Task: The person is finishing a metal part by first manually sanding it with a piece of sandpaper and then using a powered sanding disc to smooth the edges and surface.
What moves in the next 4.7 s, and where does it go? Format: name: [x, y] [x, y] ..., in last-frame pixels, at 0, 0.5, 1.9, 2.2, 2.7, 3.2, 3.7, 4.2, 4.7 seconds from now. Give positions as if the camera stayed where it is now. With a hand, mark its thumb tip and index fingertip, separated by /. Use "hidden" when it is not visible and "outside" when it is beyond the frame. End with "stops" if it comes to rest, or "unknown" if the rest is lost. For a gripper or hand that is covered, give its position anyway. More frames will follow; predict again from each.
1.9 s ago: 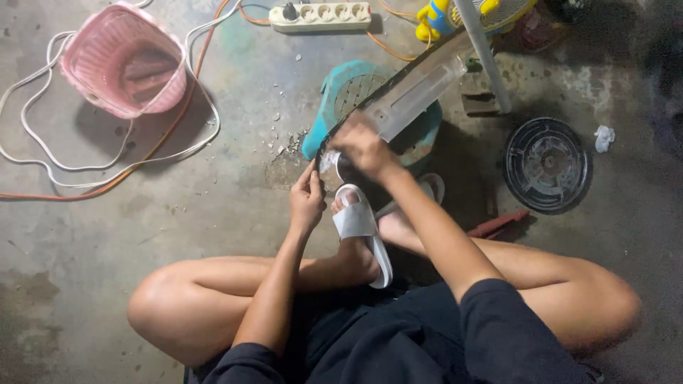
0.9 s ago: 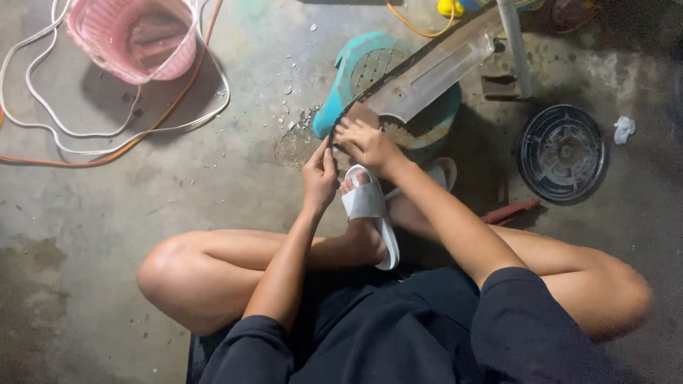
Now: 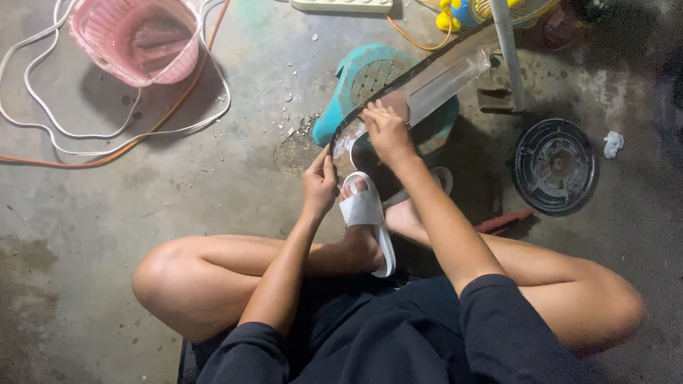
brown sandpaper piece: [392, 107] [389, 108] [388, 117] [383, 118] [389, 111] [367, 125] [373, 123] [390, 113] [369, 128]
right hand: [363, 117]/[362, 111] [362, 119]/[360, 108] [355, 127]/[355, 113] [350, 133]/[350, 116] [358, 118]/[358, 106] [344, 144]/[337, 136] [350, 138]/[344, 127] [361, 125]/[358, 114] [348, 142]/[340, 137]

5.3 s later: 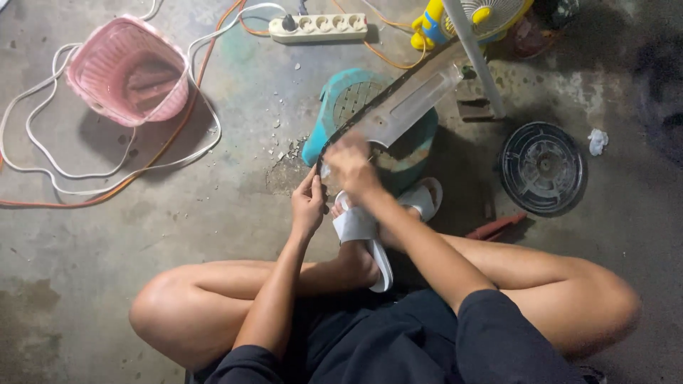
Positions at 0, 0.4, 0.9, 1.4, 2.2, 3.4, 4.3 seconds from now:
brown sandpaper piece: [353, 144] [374, 122] [354, 143] [361, 135] [367, 127] [360, 140] [350, 146]
right hand: [333, 163]/[325, 154] [346, 137]/[343, 124] [333, 160]/[326, 146] [337, 150]/[329, 137] [343, 146]/[336, 131] [334, 155]/[331, 142] [327, 166]/[321, 151]

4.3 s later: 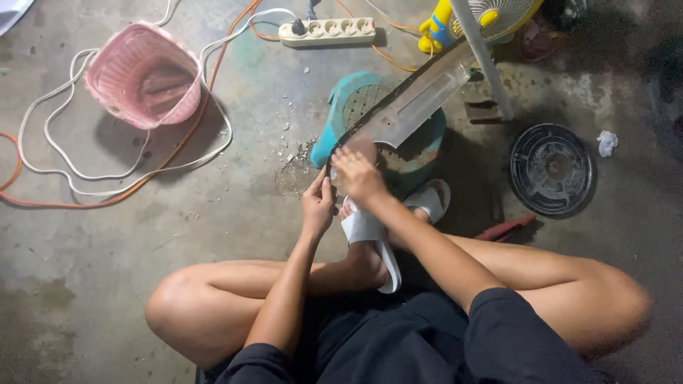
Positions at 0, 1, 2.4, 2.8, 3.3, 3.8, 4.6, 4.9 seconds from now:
brown sandpaper piece: [360, 149] [362, 149] [376, 139] [362, 154] [375, 138] [359, 156] [370, 140] [374, 134]
right hand: [337, 169]/[331, 155] [337, 168]/[331, 154] [343, 151]/[345, 138] [335, 170]/[330, 156] [344, 149]/[345, 135] [334, 175]/[329, 161] [340, 154]/[337, 142] [347, 148]/[344, 134]

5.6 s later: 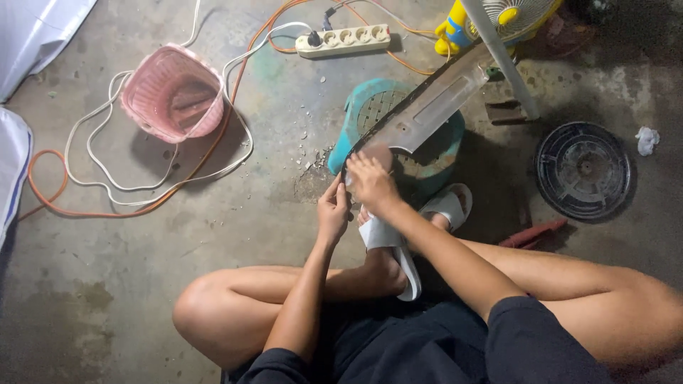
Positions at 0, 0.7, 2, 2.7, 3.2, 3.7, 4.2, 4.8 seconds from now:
brown sandpaper piece: [376, 157] [389, 150] [376, 167] [383, 150] [374, 153] [364, 165] [371, 157] [372, 152]
right hand: [351, 174]/[346, 161] [348, 165]/[359, 146] [328, 189]/[348, 164] [339, 166]/[356, 146] [340, 181]/[345, 155] [327, 198]/[338, 171] [336, 196]/[341, 160] [343, 190]/[341, 153]

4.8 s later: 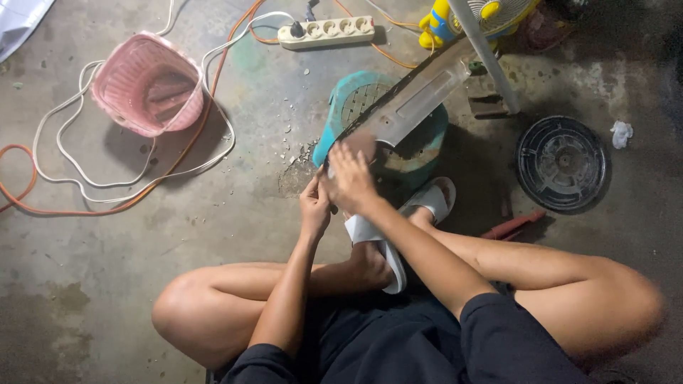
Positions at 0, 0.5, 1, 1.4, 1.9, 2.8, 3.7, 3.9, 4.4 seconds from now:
brown sandpaper piece: [360, 146] [369, 138] [363, 144] [373, 138] [371, 137] [370, 140] [367, 139] [356, 151] [367, 136]
right hand: [332, 184]/[329, 147] [331, 164]/[342, 140] [334, 176]/[336, 145] [329, 162]/[344, 136] [330, 169]/[344, 141] [332, 172]/[342, 143] [333, 171]/[340, 143] [320, 184]/[328, 157] [328, 175]/[338, 142]

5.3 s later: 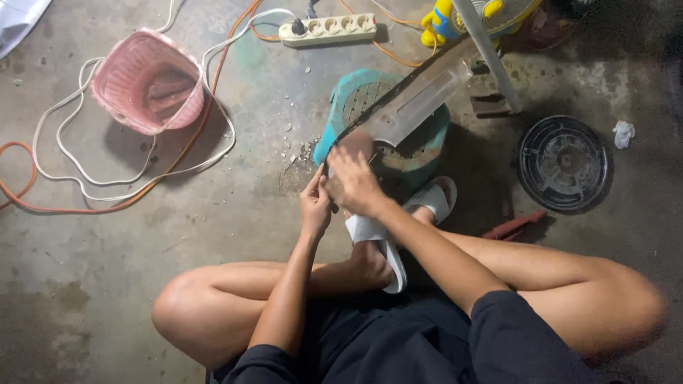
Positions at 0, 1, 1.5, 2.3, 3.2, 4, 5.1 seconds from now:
brown sandpaper piece: [357, 145] [352, 154] [374, 126] [377, 123] [376, 114] [367, 119] [380, 121]
left hand: [323, 180]/[325, 166] [320, 176]/[323, 162] [323, 175]/[326, 161] [316, 164]/[323, 156] [318, 165]/[323, 154] [331, 174]/[332, 159] [331, 176]/[333, 160]
right hand: [324, 185]/[327, 154] [325, 197]/[324, 167] [331, 160]/[343, 134] [382, 162]/[357, 146] [370, 130]/[357, 122] [364, 144]/[352, 122] [365, 147]/[350, 139]

